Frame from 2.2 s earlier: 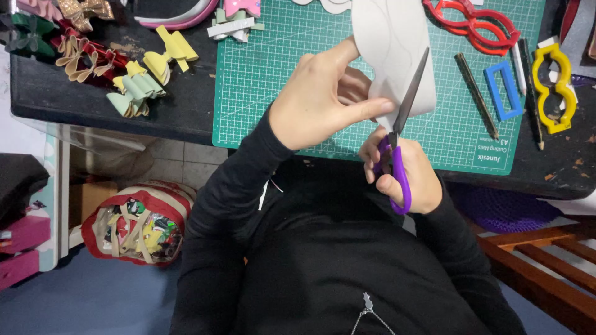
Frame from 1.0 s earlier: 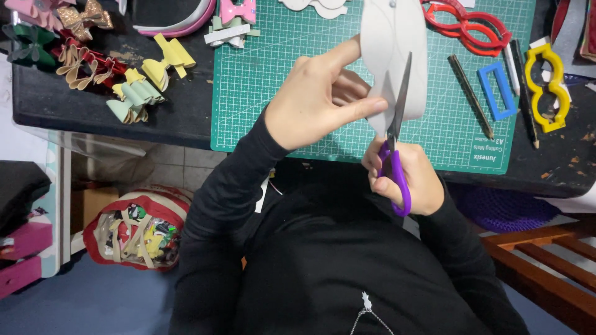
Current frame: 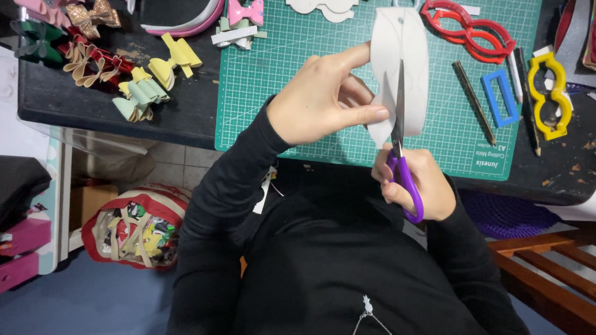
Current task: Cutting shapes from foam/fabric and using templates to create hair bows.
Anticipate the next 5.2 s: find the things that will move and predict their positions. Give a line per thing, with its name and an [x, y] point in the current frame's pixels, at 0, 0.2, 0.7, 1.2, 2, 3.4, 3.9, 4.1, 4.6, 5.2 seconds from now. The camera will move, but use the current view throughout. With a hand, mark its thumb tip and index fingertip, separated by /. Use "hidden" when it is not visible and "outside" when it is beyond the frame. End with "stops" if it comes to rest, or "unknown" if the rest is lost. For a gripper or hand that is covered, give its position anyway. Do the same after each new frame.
white and lilac fabric sheet: [399, 71] [400, 75] [407, 79] [409, 84] [414, 88] [420, 86] [421, 86] [421, 86] [427, 83] [422, 86]
left hand: [383, 113]/[392, 44] [384, 115]/[384, 66] [385, 117]/[386, 73] [384, 120]/[402, 54] [385, 121]/[411, 54] [396, 104]/[401, 55] [393, 103]/[386, 89] [392, 101]/[391, 94] [401, 109]/[398, 105] [400, 116]/[400, 108]
right hand: [383, 190]/[390, 181] [382, 192]/[393, 184] [388, 193]/[392, 179] [385, 195]/[403, 182] [391, 196]/[400, 177] [371, 181]/[391, 170] [366, 176]/[382, 172] [367, 176]/[380, 171] [379, 181]/[377, 166] [383, 183]/[379, 169]

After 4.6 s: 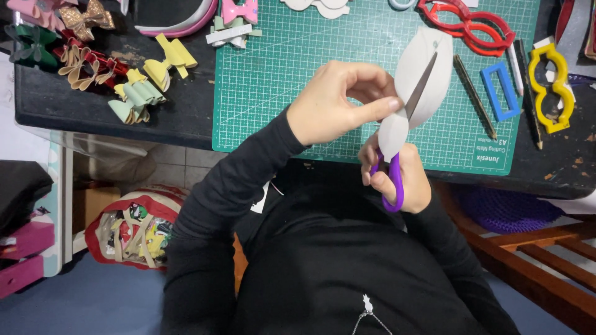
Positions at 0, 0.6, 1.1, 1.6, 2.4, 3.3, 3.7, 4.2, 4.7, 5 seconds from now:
white and lilac fabric sheet: [422, 78] [418, 81] [413, 78] [410, 79] [402, 80] [403, 87] [402, 85] [403, 82] [406, 88] [406, 90]
left hand: [396, 106]/[393, 101] [396, 113]/[395, 105] [393, 113]/[389, 104] [397, 102]/[391, 87] [390, 108]/[394, 92] [387, 116]/[393, 100] [389, 116]/[394, 99] [387, 108]/[393, 91] [389, 108]/[396, 96] [388, 110]/[392, 98]
right hand: [375, 180]/[373, 164] [379, 181]/[376, 166] [372, 176]/[377, 169] [367, 177]/[376, 172] [378, 189]/[368, 167] [378, 193]/[368, 170] [381, 187]/[369, 166] [375, 183]/[372, 172] [381, 186]/[373, 163] [377, 182]/[378, 172]

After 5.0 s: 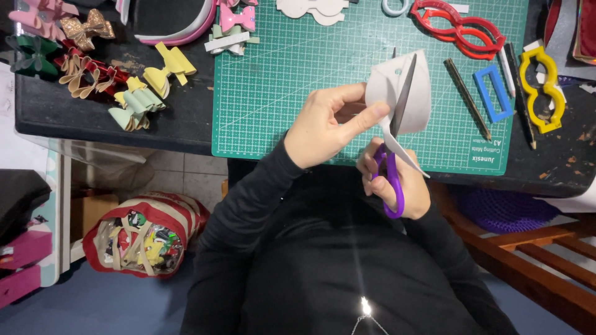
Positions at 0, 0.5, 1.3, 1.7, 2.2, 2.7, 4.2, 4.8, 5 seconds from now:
purple-handled scissors: [389, 143] [390, 144] [392, 145] [391, 145] [395, 149] [393, 150] [400, 148] [394, 144] [391, 144]
white and lilac fabric sheet: [400, 93] [401, 92] [404, 102] [406, 109] [408, 111] [407, 120] [410, 128] [407, 123] [404, 124]
left hand: [383, 112]/[387, 101] [383, 109]/[388, 104] [385, 113]/[385, 114] [385, 115]/[384, 121] [386, 118]/[378, 127] [389, 120]/[389, 124] [391, 127]/[390, 126] [389, 130]/[387, 139] [387, 129]/[386, 139]
right hand: [373, 183]/[374, 173] [375, 186]/[375, 175] [374, 185]/[382, 181] [382, 192]/[373, 175] [381, 192]/[379, 183] [388, 201]/[381, 183] [384, 193]/[382, 171] [377, 188]/[369, 173] [377, 189]/[365, 173]

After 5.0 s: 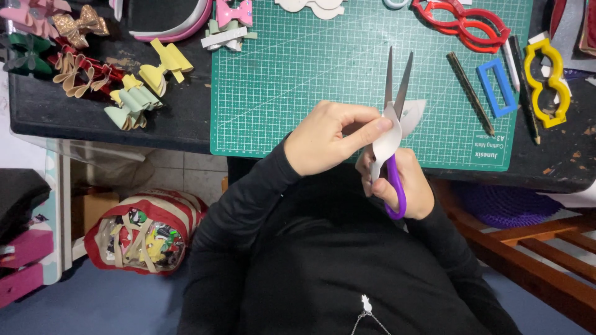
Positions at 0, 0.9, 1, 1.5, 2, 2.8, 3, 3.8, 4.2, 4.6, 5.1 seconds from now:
purple-handled scissors: [392, 141] [383, 130] [382, 127] [400, 97] [475, 109] [470, 117] [469, 115] [477, 97] [451, 94] [447, 107] [443, 112]
white and lilac fabric sheet: [405, 120] [396, 112] [394, 111] [368, 84] [372, 64] [388, 81] [392, 61] [396, 128] [379, 135] [361, 114] [358, 123]
white and lilac bow-shaped cutout: hidden hidden hidden [349, 89] outside outside stops
left hand: [387, 126]/[386, 137] [375, 116]/[377, 125] [373, 114]/[377, 123] [342, 72]/[339, 77] outside [367, 79]/[367, 63] [371, 67]/[369, 61] [379, 135]/[383, 128] [377, 144]/[378, 142] [363, 130]/[362, 106] [360, 134]/[356, 108]
right hand: [377, 187]/[365, 170] [368, 168]/[362, 162] [366, 163]/[362, 161] [381, 137]/[374, 133] [455, 147]/[439, 135] [446, 154]/[431, 142] [443, 150]/[430, 140] [420, 114]/[427, 108] [396, 119]/[408, 104] [397, 127]/[402, 121] [392, 133]/[398, 127]

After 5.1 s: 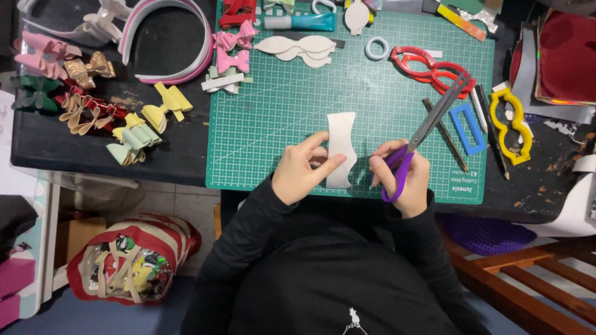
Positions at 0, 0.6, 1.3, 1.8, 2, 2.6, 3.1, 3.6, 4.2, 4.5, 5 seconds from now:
purple-handled scissors: [415, 140] [419, 139] [409, 139] [406, 138] [409, 137] [398, 136] [407, 130] [384, 177] [369, 167] stops
white and lilac fabric sheet: [341, 150] [341, 150] [344, 150] [337, 138] [338, 136] [346, 123] [347, 117] [342, 94] [347, 94] stops
left hand: [343, 160]/[339, 137] [343, 160]/[340, 139] [344, 161]/[339, 136] [335, 149]/[331, 116] [333, 147]/[333, 115] [344, 149]/[342, 110] [350, 158]/[346, 118] [349, 134]/[344, 87] [351, 133]/[349, 91] [351, 134]/[350, 93] [353, 136]/[352, 96]
right hand: [372, 159]/[377, 153] [401, 165]/[381, 157] [375, 159]/[374, 156] [371, 157]/[372, 155] [374, 154]/[373, 154] [363, 158]/[366, 157] [367, 154]/[371, 152] [375, 224]/[371, 206] [358, 213]/[361, 192] stops

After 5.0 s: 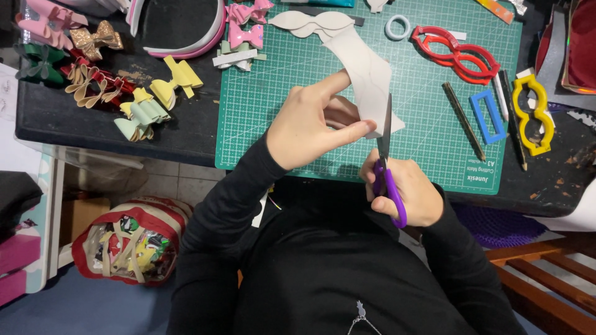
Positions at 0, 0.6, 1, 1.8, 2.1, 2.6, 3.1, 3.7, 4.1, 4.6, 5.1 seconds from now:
white and lilac fabric sheet: [369, 80] [369, 79] [368, 79] [354, 85] [357, 82] [358, 81] [361, 81] [362, 75] [368, 85] [368, 87] [375, 90]
left hand: [370, 125]/[371, 83] [370, 125]/[371, 80] [370, 126]/[372, 76] [376, 131]/[373, 63] [377, 131]/[377, 63] [376, 130]/[376, 62] [377, 126]/[373, 57] [375, 121]/[368, 47] [377, 132]/[375, 49] [376, 134]/[379, 53] [380, 133]/[380, 48]
right hand: [375, 205]/[374, 184] [371, 204]/[379, 188] [369, 203]/[379, 188] [370, 198]/[365, 181] [372, 200]/[367, 182] [372, 196]/[370, 186] [369, 196]/[373, 189] [365, 192]/[375, 190] [376, 198]/[375, 187] [375, 201]/[379, 194] [377, 203]/[373, 188]

